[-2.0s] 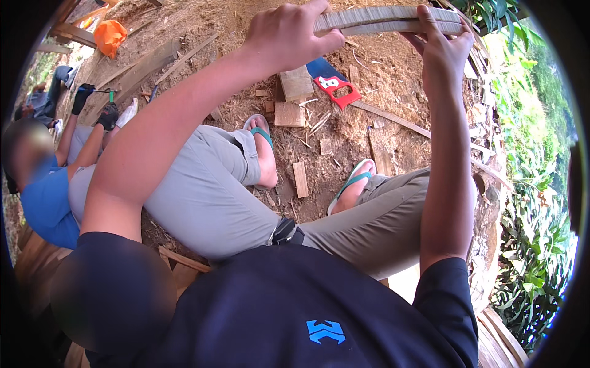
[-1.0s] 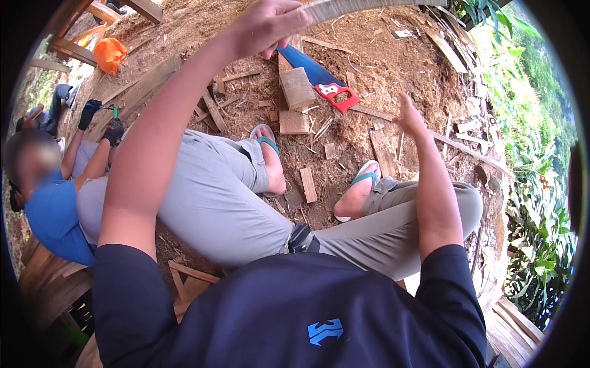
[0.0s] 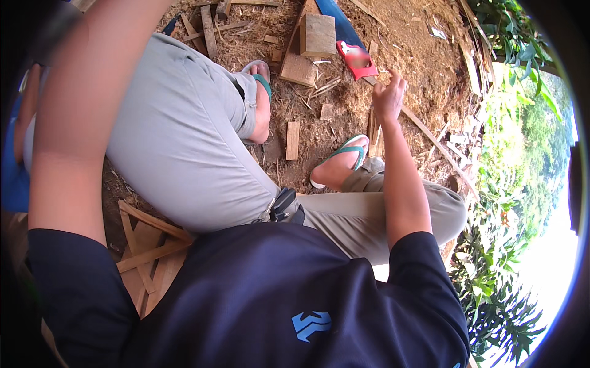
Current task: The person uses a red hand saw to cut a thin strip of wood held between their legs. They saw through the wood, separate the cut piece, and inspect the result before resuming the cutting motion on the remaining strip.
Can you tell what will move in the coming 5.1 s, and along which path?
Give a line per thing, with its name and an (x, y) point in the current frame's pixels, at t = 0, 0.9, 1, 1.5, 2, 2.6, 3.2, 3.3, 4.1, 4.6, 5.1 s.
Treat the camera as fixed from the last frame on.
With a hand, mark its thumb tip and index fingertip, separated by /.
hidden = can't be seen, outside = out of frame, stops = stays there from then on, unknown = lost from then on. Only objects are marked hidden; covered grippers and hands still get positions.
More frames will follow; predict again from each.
red-handled hand saw: (346, 35) (335, 25) (335, 23) (348, 20) (382, 89) (354, 112) (418, 99) (427, 93) (474, 115) (463, 116) (471, 122)
right hand: (381, 85)/(393, 71) (360, 84)/(358, 67) (357, 86)/(354, 68) (359, 65)/(365, 61) (362, 121)/(363, 124) (325, 149)/(328, 153) (385, 122)/(389, 129) (395, 115)/(401, 119) (472, 117)/(457, 123) (467, 116)/(455, 117) (473, 125)/(464, 126)

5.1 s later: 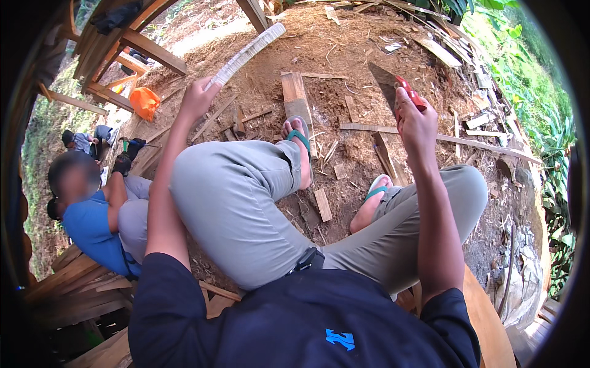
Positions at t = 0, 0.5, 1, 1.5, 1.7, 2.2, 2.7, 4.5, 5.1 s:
red-handled hand saw: (394, 91) (378, 73) (338, 94) (332, 130) (326, 128) (318, 133) (319, 137) (324, 131) (322, 130)
thin pale wood strip: (242, 57) (297, 91) (312, 109) (314, 106) (315, 85) (312, 79) (308, 76) (313, 84) (322, 91)
left hand: (219, 84)/(219, 87) (277, 100)/(274, 106) (295, 113)/(294, 108) (297, 107)/(291, 105) (294, 97)/(290, 98) (287, 93)/(285, 94) (282, 91)/(281, 92) (294, 94)/(290, 100) (302, 103)/(297, 105)
right hand: (400, 91)/(399, 99) (392, 122)/(394, 126) (356, 131)/(363, 134) (332, 186)/(341, 180) (330, 185)/(339, 180) (334, 191)/(340, 185) (339, 195)/(343, 186) (342, 190)/(347, 186) (340, 186)/(342, 179)

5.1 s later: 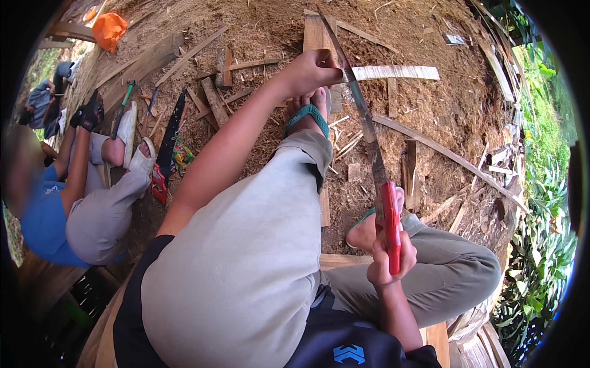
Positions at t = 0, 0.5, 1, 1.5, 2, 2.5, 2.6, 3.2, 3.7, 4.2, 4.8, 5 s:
red-handled hand saw: (372, 143) (372, 141) (367, 149) (357, 151) (350, 147) (342, 149) (341, 149) (350, 150) (341, 151) stops
thin pale wood strip: (380, 72) (382, 68) (369, 46) (365, 41) (367, 43) (351, 32) (350, 32) (366, 40) (350, 30) (350, 32) (347, 23) (332, 12)
left hand: (343, 76)/(332, 74) (342, 71)/(332, 72) (328, 51)/(319, 56) (323, 52)/(313, 56) (321, 54)/(311, 58) (308, 44)/(303, 49) (309, 46)/(303, 50) (319, 52)/(314, 59) (310, 42)/(300, 54) (311, 49)/(301, 57) (298, 37)/(303, 54) (290, 34)/(284, 42)
right hand: (378, 247)/(381, 233) (376, 246)/(382, 234) (373, 253)/(379, 240) (367, 252)/(375, 245) (363, 253)/(372, 248) (362, 256)/(370, 253) (361, 255)/(370, 253) (363, 253)/(374, 251) (361, 255)/(373, 255) (359, 253)/(370, 252) (364, 255)/(373, 252) (369, 260)/(378, 256)

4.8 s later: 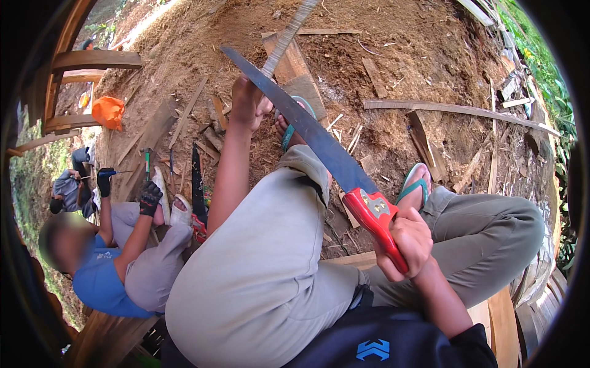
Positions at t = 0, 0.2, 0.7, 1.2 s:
red-handled hand saw: (328, 154) (331, 157) (422, 116) (409, 115)
thin pale wood strip: (289, 34) (273, 31) (272, 29) (277, 44)
left hand: (254, 68)/(268, 80) (247, 69)/(249, 76) (268, 69)/(275, 61) (269, 71)/(276, 59)
right hand: (382, 247)/(387, 242) (388, 250)/(394, 244) (424, 212)/(426, 210) (410, 199)/(411, 192)

